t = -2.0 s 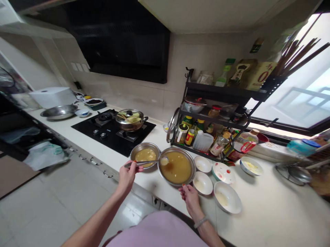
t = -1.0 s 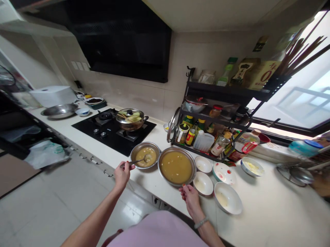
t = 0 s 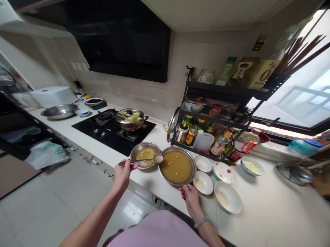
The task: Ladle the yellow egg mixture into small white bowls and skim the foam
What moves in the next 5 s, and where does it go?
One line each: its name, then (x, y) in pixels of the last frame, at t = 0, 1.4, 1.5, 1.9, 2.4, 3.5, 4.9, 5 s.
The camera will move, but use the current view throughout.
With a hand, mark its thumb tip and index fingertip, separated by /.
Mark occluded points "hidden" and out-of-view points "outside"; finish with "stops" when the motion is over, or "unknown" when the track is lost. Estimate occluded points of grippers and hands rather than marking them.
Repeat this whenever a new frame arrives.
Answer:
long-handled metal ladle: (144, 161) (133, 162) (133, 162) (133, 162) (143, 161) (130, 161) (151, 162) (154, 163)
left hand: (130, 159)/(131, 161) (121, 163)/(121, 164) (121, 162)/(121, 163) (120, 162)/(120, 163) (129, 160)/(129, 161) (126, 163)/(126, 167) (139, 160)/(140, 164) (144, 163)/(145, 167)

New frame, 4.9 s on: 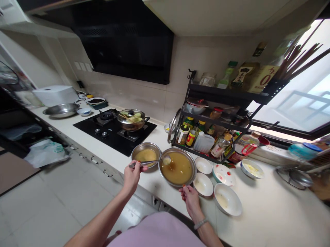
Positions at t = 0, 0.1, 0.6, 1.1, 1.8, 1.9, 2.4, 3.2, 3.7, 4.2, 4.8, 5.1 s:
long-handled metal ladle: (152, 162) (155, 163) (144, 157) (131, 160) (134, 163) (134, 162) (136, 162) (158, 164) (140, 157) (134, 160) (131, 161) (135, 160)
left hand: (141, 160)/(141, 164) (146, 163)/(146, 166) (133, 160)/(135, 163) (126, 162)/(126, 166) (121, 162)/(121, 163) (121, 162)/(121, 163) (123, 161)/(124, 162) (153, 169)/(153, 172) (131, 158)/(131, 162) (130, 160)/(129, 164) (119, 161)/(119, 162) (122, 160)/(121, 160)

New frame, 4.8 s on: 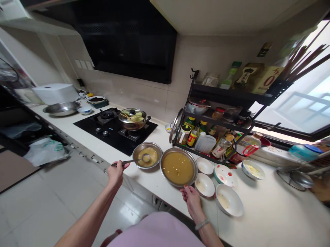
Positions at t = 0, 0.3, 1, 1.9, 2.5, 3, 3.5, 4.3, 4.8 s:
long-handled metal ladle: (133, 161) (137, 160) (161, 167) (151, 161) (149, 162) (156, 157) (159, 159) (177, 162) (173, 161)
left hand: (121, 161)/(121, 162) (124, 160)/(123, 160) (157, 170)/(158, 175) (126, 163)/(127, 163) (140, 162)/(137, 156) (139, 161)/(134, 153) unknown
right hand: (184, 185)/(185, 190) (184, 185)/(185, 190) (190, 187)/(189, 192) (152, 161)/(149, 163) (151, 163)/(149, 163) (161, 161)/(158, 160) (166, 159)/(167, 160) (182, 163)/(185, 164) (177, 174)/(173, 167)

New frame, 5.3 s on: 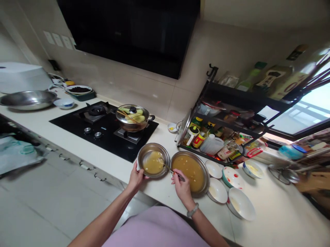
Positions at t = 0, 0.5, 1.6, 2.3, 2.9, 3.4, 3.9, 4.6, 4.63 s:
long-handled metal ladle: (170, 170) (176, 168) (194, 172) (175, 169) (178, 168) (200, 173) (182, 171) (173, 169) (173, 169)
right hand: (176, 173)/(173, 170) (184, 169)/(184, 169) (201, 188)/(198, 182) (182, 170)/(180, 170) (187, 170)/(187, 170) (209, 180)/(208, 177) (191, 185)/(187, 178) (179, 171)/(177, 170) (180, 171)/(179, 170)

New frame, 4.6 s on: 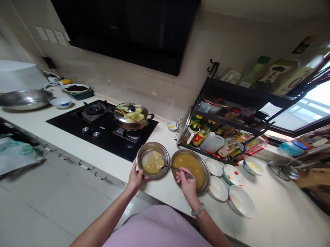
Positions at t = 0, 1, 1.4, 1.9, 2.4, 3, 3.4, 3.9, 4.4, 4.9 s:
long-handled metal ladle: (173, 168) (189, 170) (196, 171) (170, 168) (177, 168) (195, 172) (200, 175) (170, 169) (177, 169) (193, 171)

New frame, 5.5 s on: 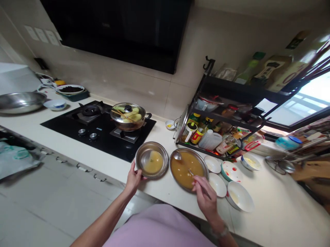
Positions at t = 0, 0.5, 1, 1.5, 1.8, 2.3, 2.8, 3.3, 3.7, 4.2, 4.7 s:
long-handled metal ladle: (190, 172) (171, 166) (176, 167) (190, 167) (200, 172) (170, 174) (167, 166) (174, 168) (181, 168) (200, 176) (170, 169)
right hand: (196, 184)/(192, 178) (176, 168)/(175, 167) (184, 168)/(183, 167) (200, 170)/(200, 169) (208, 181)/(206, 177) (179, 183)/(174, 179) (173, 173)/(169, 170) (182, 169)/(181, 168) (190, 170)/(190, 169) (205, 186)/(204, 181) (176, 178)/(171, 175)

